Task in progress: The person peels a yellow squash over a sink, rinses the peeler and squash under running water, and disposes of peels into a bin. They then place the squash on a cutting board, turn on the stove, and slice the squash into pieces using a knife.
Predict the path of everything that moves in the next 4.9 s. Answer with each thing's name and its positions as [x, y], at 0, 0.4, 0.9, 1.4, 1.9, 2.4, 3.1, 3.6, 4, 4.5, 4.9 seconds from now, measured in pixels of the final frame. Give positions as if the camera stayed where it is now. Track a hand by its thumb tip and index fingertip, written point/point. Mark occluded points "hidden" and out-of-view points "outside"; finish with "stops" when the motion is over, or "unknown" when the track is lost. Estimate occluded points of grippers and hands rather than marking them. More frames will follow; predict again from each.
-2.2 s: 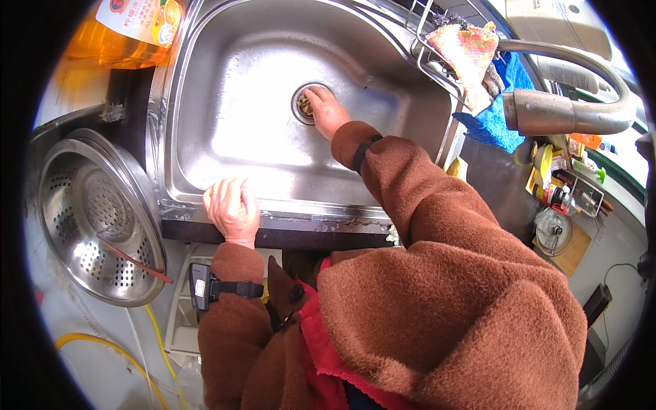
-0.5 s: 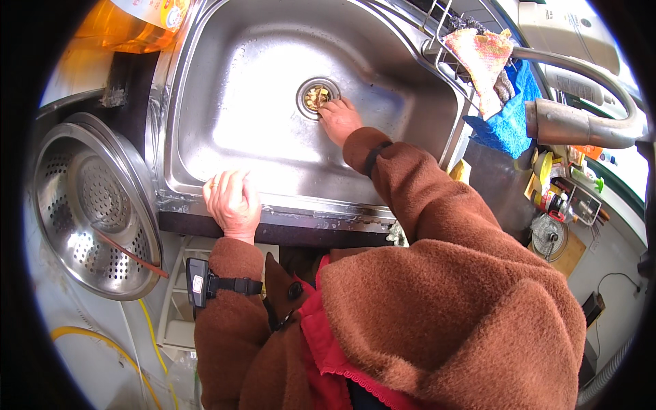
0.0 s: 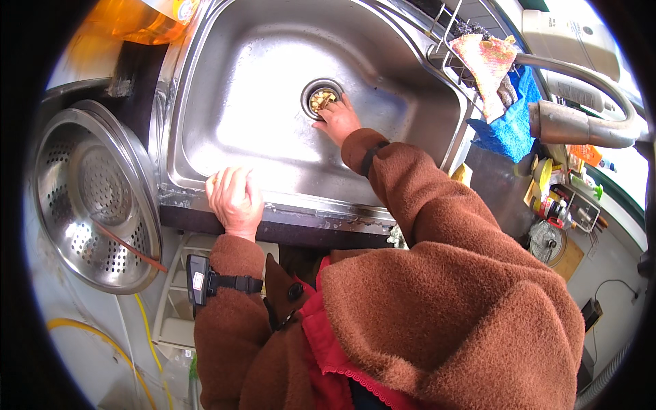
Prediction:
metal sink strainer basket: [323, 100] [323, 103] [274, 226] [235, 276] [228, 229] [223, 233] [219, 263] [222, 250] [215, 284] [260, 225] [310, 141]
left hand: [246, 175]/[249, 169] [250, 172]/[250, 167] [276, 219]/[231, 189] [258, 268]/[225, 256] [241, 225]/[222, 226] [237, 231]/[218, 229] [234, 257]/[211, 257] [235, 244]/[213, 244] [235, 279]/[198, 268] [280, 223]/[235, 191] [316, 154]/[286, 110]
right hand: [316, 124]/[321, 115] [325, 118]/[326, 117] [297, 222]/[293, 225] [280, 275]/[267, 275] [348, 192]/[340, 182] [347, 193]/[339, 182] [337, 190]/[334, 178] [341, 189]/[337, 178] [334, 183]/[333, 172] [436, 80]/[447, 82] [431, 84]/[430, 80]

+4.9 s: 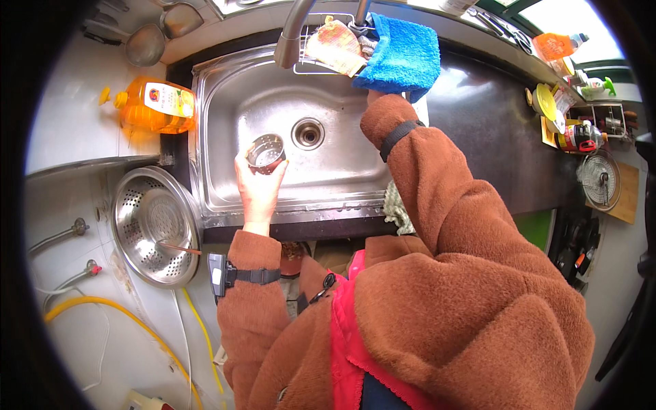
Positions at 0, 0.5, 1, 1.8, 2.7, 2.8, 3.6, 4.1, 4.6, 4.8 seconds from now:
metal sink strainer basket: [265, 153] [284, 130] [285, 135] [295, 149] [310, 131] stops
left hand: [284, 163]/[253, 143] [296, 142]/[276, 121] [290, 143]/[287, 140] [295, 145]/[296, 147] [268, 128]/[280, 132] [270, 128]/[282, 130] [273, 130]/[276, 127] [268, 110]/[278, 107] [283, 121]/[291, 125] [307, 131]/[313, 130]
right hand: [367, 82]/[373, 80] [304, 107]/[299, 110] [297, 133]/[293, 133] [341, 154]/[334, 154] [290, 129]/[280, 132] [293, 129]/[283, 131] [361, 148]/[348, 145] [313, 112]/[301, 112] [310, 139]/[300, 141] [357, 143]/[348, 143]

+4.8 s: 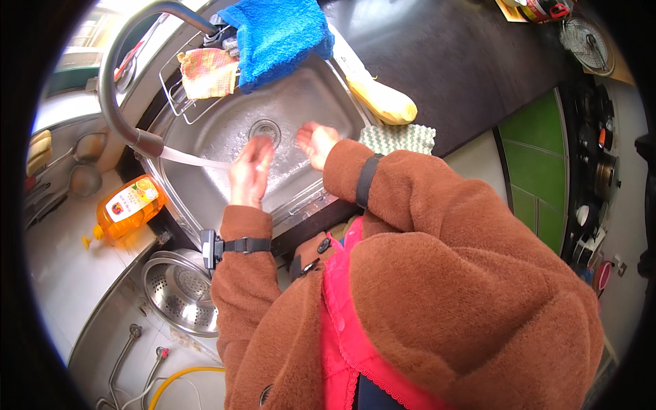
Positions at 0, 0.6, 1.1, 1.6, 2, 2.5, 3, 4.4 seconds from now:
peeled yellow squash: [383, 100] [383, 100] [383, 100] [378, 100] [310, 123] [243, 177] [235, 169] [228, 171]
left hand: [254, 142]/[261, 136] [222, 154]/[228, 148] [250, 146]/[250, 141] [219, 151]/[228, 152] [246, 151]/[256, 146] [216, 158]/[220, 157] [224, 165]/[230, 152] [199, 175]/[210, 165]
right hand: [308, 123]/[301, 125] [301, 123]/[294, 126] [250, 175]/[245, 166] [385, 122]/[389, 84] [326, 152]/[324, 110] [261, 197]/[237, 163] [236, 149]/[234, 168] [239, 156]/[241, 148]

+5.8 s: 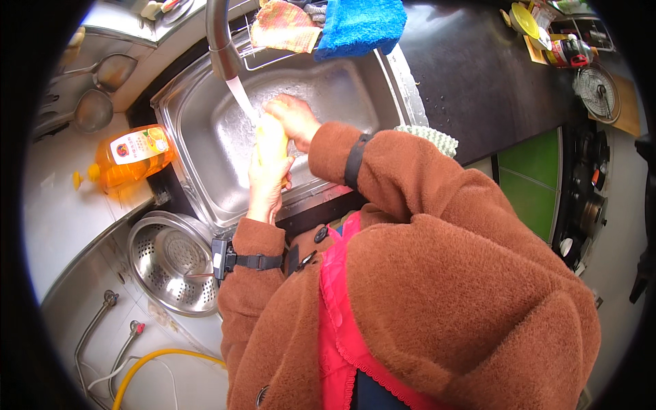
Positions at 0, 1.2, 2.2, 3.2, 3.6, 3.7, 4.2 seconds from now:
peeled yellow squash: [272, 147] [280, 146] [275, 125] [281, 137] [285, 134] [282, 132] [278, 133]
left hand: [290, 156]/[278, 143] [256, 145]/[289, 150] [278, 151]/[283, 138] [255, 119]/[262, 109] [260, 122]/[264, 111] [259, 121]/[262, 113] [271, 134]/[266, 116]
right hand: [265, 108]/[265, 109] [271, 99]/[265, 109] [275, 99]/[280, 94] [274, 141]/[264, 120] [277, 153]/[277, 118] [276, 155]/[281, 117] [281, 158]/[284, 115]

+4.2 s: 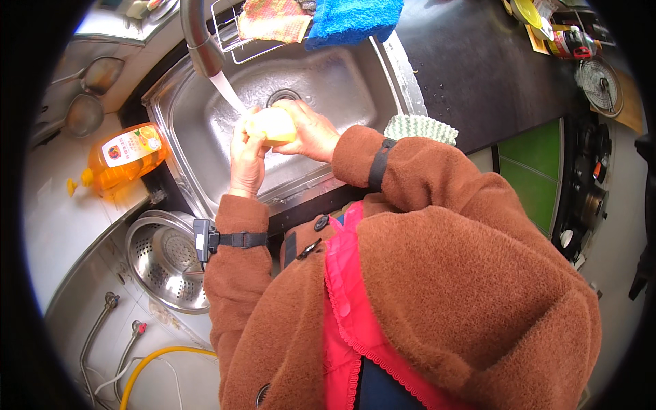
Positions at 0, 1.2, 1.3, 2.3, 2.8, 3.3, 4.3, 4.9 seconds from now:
peeled yellow squash: [271, 126] [281, 134] [281, 135] [263, 121] [267, 118] [271, 145] [278, 131] [275, 148]
left hand: [263, 127]/[259, 109] [257, 122]/[251, 107] [254, 120]/[251, 108] [237, 138]/[245, 125] [288, 144]/[253, 120] [246, 115]/[262, 110] [276, 131]/[264, 115] [248, 124]/[268, 116]
right hand: [275, 151]/[277, 107] [273, 145]/[261, 115] [270, 148]/[258, 118] [266, 116]/[268, 95] [257, 111]/[260, 106] [258, 115]/[247, 124] [279, 110]/[265, 111] [249, 123]/[246, 119]

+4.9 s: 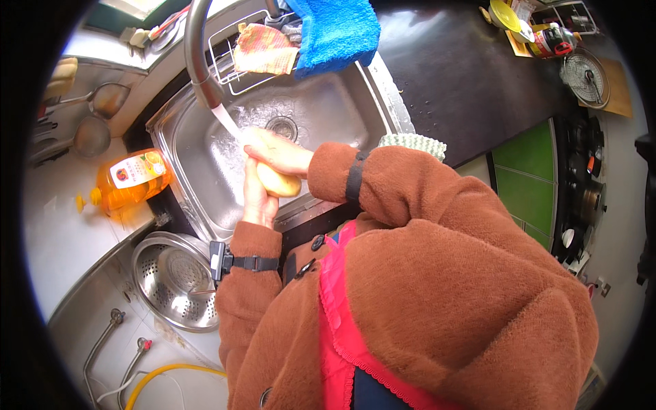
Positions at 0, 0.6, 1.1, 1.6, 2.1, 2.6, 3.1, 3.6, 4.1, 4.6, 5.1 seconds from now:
peeled yellow squash: [273, 172] [260, 176] [245, 182] [248, 184] [271, 182] [277, 163] [362, 157] [468, 158] [483, 106] [512, 117] [520, 136]
green and white dishcloth: [414, 145] [414, 145] [414, 145] [416, 130] [391, 121] [406, 129] [396, 123] stops
left hand: [247, 150]/[265, 142] [238, 166]/[252, 156] [225, 173]/[241, 164] [228, 176]/[240, 165] [250, 176]/[262, 163] [257, 151]/[271, 145] [436, 140]/[433, 143] [508, 146]/[502, 151] [518, 110]/[514, 116] [514, 101]/[509, 105] [510, 102]/[502, 103]
right hand: [248, 149]/[244, 145] [302, 81]/[303, 74] [328, 125]/[326, 102] [391, 131]/[407, 109] [376, 142]/[373, 120] [406, 163]/[406, 145] [505, 173]/[510, 164] [580, 181]/[581, 179] [620, 153]/[619, 152] [615, 108]/[612, 114] [613, 98]/[612, 98]

